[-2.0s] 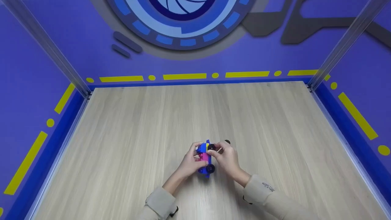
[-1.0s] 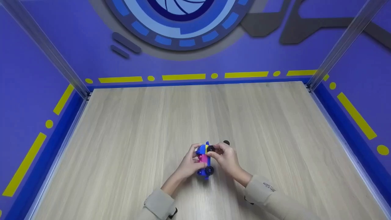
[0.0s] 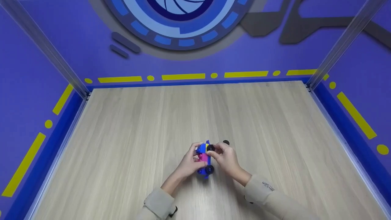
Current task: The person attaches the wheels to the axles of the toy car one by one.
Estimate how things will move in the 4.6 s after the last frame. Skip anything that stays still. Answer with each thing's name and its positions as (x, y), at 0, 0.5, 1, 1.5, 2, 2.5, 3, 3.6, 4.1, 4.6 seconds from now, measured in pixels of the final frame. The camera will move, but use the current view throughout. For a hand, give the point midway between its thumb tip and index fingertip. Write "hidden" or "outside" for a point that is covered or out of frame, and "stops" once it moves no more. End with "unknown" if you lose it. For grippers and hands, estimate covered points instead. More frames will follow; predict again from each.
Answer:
small black toy wheel: (211, 148) (211, 149) (210, 151) (211, 152) (213, 154) (214, 155) (214, 156) (214, 156) (213, 157) (212, 162)
left hand: (208, 155) (208, 156) (207, 157) (207, 157) (204, 157) (204, 158) (204, 159) stops
right hand: (211, 152) (211, 154) (211, 155) (211, 155) (213, 157) (214, 157) stops

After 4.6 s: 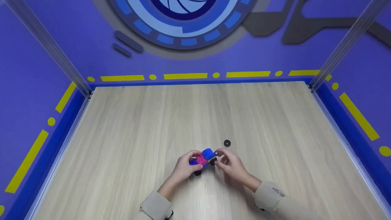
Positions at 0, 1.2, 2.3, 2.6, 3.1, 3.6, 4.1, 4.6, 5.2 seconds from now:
small black toy wheel: (213, 161) (213, 169) hidden hidden hidden hidden hidden hidden hidden
left hand: (205, 161) (207, 165) (201, 155) (200, 156) (200, 157) (201, 157) (202, 158) (202, 156) (201, 151)

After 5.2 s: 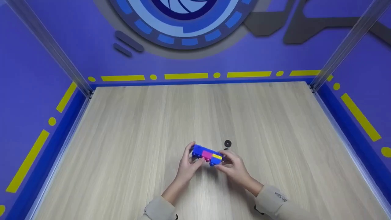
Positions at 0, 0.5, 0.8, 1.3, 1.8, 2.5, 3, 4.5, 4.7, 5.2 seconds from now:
blue, pink and yellow toy brick car: (207, 155) (206, 155) (205, 156) (205, 156) (200, 156) stops
right hand: (218, 161) (215, 163) (215, 165) (214, 165) (216, 164) (220, 161) (222, 159) (228, 153) stops

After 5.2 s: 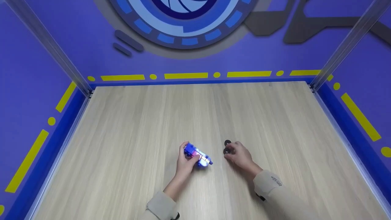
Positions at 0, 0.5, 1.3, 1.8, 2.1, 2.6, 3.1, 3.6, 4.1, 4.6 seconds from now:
small black toy wheel: (227, 151) (227, 151) (228, 152) (227, 155) (226, 156) (219, 156) (215, 154) stops
right hand: (227, 153) (227, 153) (228, 155) (228, 156) (227, 157) (220, 157) (216, 156) (214, 157) stops

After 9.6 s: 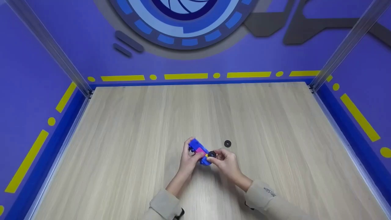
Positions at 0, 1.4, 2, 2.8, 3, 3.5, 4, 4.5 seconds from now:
right hand: (212, 158) (213, 161) (213, 160) (213, 161) (213, 161) (220, 160) (226, 153) (228, 147)

